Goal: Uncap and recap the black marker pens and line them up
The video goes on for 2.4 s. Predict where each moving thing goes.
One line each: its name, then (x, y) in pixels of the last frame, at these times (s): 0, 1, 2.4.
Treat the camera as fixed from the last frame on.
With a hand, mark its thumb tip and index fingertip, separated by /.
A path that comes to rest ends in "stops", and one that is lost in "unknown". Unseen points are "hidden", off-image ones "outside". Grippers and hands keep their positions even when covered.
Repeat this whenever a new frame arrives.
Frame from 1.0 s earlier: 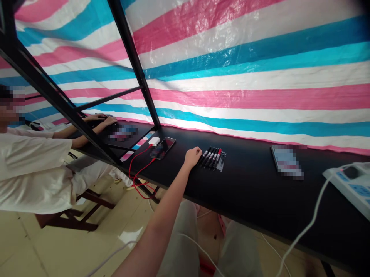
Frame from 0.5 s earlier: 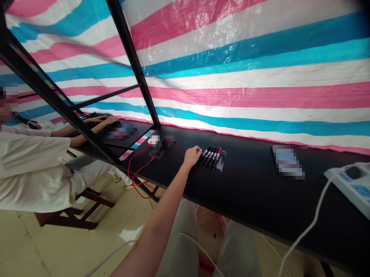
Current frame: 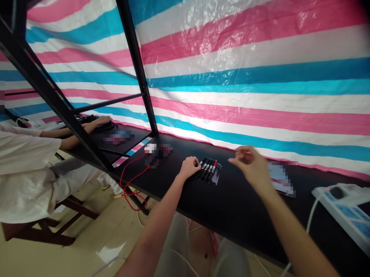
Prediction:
black pen: (199, 166) (204, 156) (205, 159)
left hand: (200, 166)/(197, 165) (201, 158)/(201, 159) (203, 161)/(205, 160)
right hand: (230, 157)/(235, 152) (221, 172)/(223, 173) (234, 159)/(231, 159)

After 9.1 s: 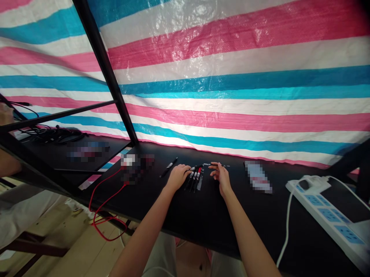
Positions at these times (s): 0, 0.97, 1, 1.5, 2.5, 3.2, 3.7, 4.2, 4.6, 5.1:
black pen: (191, 168) (192, 169) (192, 169) (180, 161) (173, 167) (170, 169) stops
black pen: (191, 178) (191, 178) (191, 178) (191, 178) (191, 178) (192, 175) (187, 171) (185, 170) (187, 167) (189, 168)
pen refill: hidden hidden hidden hidden hidden hidden (204, 181) (216, 173) (217, 174) (216, 169)
left hand: (191, 171)/(191, 170) (191, 170)/(192, 171) (191, 171)/(192, 171) (181, 164)/(181, 160) (174, 165)/(171, 160) (192, 176)/(190, 174) (186, 173)/(183, 174) (184, 170)/(183, 171) (188, 168)/(188, 166) (188, 169)/(190, 168)
right hand: (218, 163)/(212, 164) (218, 162)/(212, 165) (217, 163)/(211, 165) (215, 163)/(207, 163) (214, 164)/(207, 169) (202, 176)/(202, 177) (206, 175)/(207, 176) (215, 174)/(218, 175) (218, 175)/(219, 175) (223, 162)/(216, 164)

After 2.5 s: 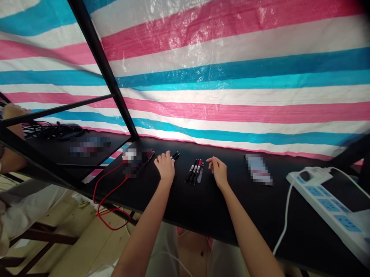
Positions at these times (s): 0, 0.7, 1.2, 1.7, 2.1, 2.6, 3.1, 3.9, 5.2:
black pen: (191, 170) (192, 169) (187, 164) (185, 164) (187, 161) (189, 161) (191, 161) (192, 161) (174, 158)
pen refill: hidden hidden (204, 174) (216, 166) (217, 167) (216, 162) (214, 158) (214, 158) hidden
left hand: (174, 159)/(171, 154) (192, 170)/(190, 168) (186, 167)/(183, 167) (185, 164)/(183, 165) (188, 162)/(189, 160) (188, 163)/(190, 161) (189, 163)/(191, 162) (189, 164)/(191, 163) (175, 160)/(176, 159)
right hand: (214, 157)/(207, 162) (202, 169)/(202, 170) (206, 169)/(207, 169) (216, 167)/(218, 168) (219, 168)/(219, 168) (223, 155)/(216, 157) (220, 157)/(215, 157) (220, 155)/(215, 157) (206, 165)/(202, 166)

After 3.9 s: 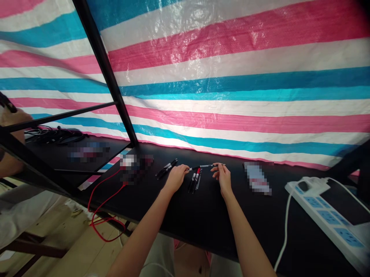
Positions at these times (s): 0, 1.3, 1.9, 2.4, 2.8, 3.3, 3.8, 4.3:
black pen: (190, 168) (173, 166) (170, 169) stops
black pen: (194, 178) (194, 178) (190, 175) (186, 170) (189, 169) (188, 165) (190, 167) (192, 169)
pen refill: hidden hidden (204, 182) (215, 174) (218, 172) (214, 166) stops
left hand: (188, 171)/(190, 171) (174, 167)/(174, 166) (190, 178)/(191, 173) (185, 172)/(184, 169) (186, 170)/(187, 170) stops
right hand: (219, 164)/(213, 165) (205, 173)/(201, 174) (205, 176)/(207, 177) (217, 176)/(219, 176) (217, 176)/(219, 176) (216, 164)/(212, 165) (216, 164)/(211, 164) (212, 165)/(208, 165)

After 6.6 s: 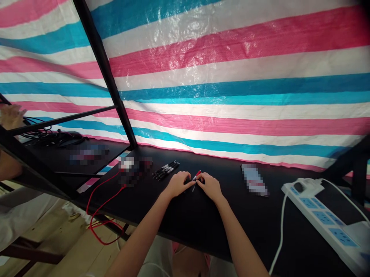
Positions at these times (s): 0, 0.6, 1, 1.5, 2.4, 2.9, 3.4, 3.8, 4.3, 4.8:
pen with red grip: (194, 179) (191, 176) (190, 170) (191, 169) (192, 173) (177, 169) (173, 168) (172, 170) (172, 170) (175, 170)
pen refill: (195, 185) (205, 176) (217, 175) (217, 165) hidden hidden hidden hidden hidden hidden
left hand: (193, 180)/(189, 178) (188, 178)/(187, 177) (186, 173)/(186, 172) (185, 171)/(185, 172) (188, 175)/(191, 171) (177, 171)/(176, 171) (172, 171)/(173, 169) (186, 178)/(185, 180) (186, 175)/(183, 176) (176, 170)/(174, 171)
right hand: (198, 180)/(198, 180) (207, 177)/(206, 176) (217, 178)/(218, 178) (222, 164)/(218, 165) (198, 174)/(196, 168) (198, 175)/(195, 171) (198, 177)/(194, 173) (198, 176)/(195, 179) stops

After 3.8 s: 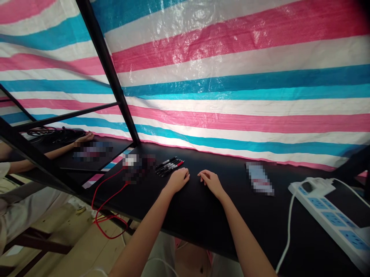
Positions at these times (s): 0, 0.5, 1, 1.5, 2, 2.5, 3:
pen with red grip: (175, 167) (175, 167) (178, 167) (189, 166) (190, 169) (189, 168) (187, 169)
pen refill: hidden hidden hidden hidden hidden (211, 163) (213, 179)
left hand: (189, 175)/(187, 178) (189, 172)/(185, 173) (179, 168)/(176, 168) (189, 169)/(188, 168) (190, 171)/(189, 169) (189, 169)/(188, 168) (190, 167)/(187, 175)
right hand: (201, 174)/(198, 176) (200, 175)/(198, 178) (201, 175)/(198, 177) (200, 172)/(197, 167) (204, 169)/(200, 166) (220, 163)/(218, 161) (216, 164)/(214, 167)

